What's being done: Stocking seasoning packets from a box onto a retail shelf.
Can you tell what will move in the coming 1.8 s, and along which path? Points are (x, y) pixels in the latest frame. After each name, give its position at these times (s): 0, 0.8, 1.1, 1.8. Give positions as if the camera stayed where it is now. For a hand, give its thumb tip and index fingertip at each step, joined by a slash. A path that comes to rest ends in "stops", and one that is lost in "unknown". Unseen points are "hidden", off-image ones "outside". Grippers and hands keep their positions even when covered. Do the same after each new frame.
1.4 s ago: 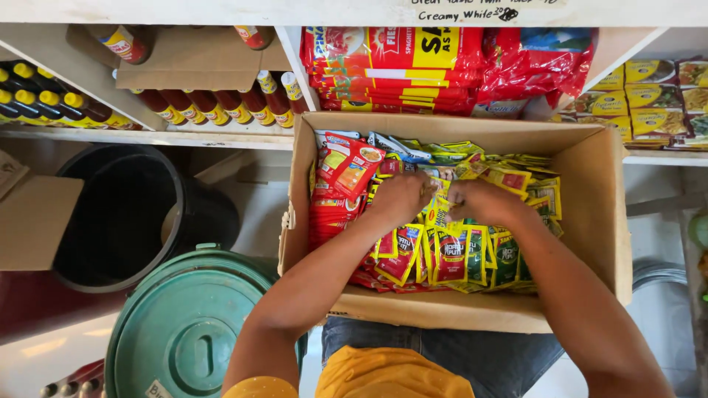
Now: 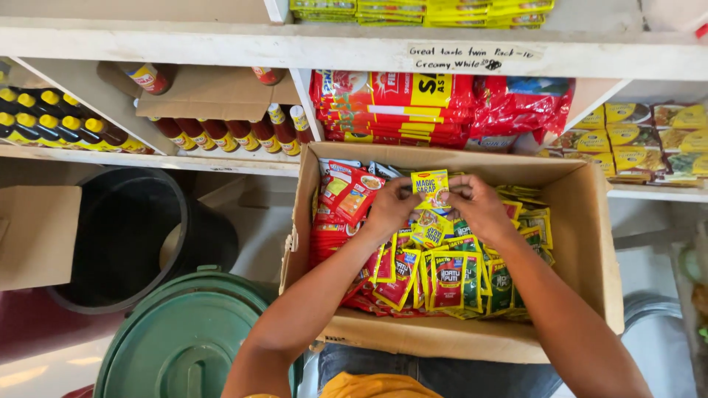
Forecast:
yellow Magic Sarap seasoning packets: (430, 189) outside outside outside
left hand: (421, 192)/(418, 186) outside outside outside
right hand: (444, 196)/(447, 184) outside outside outside

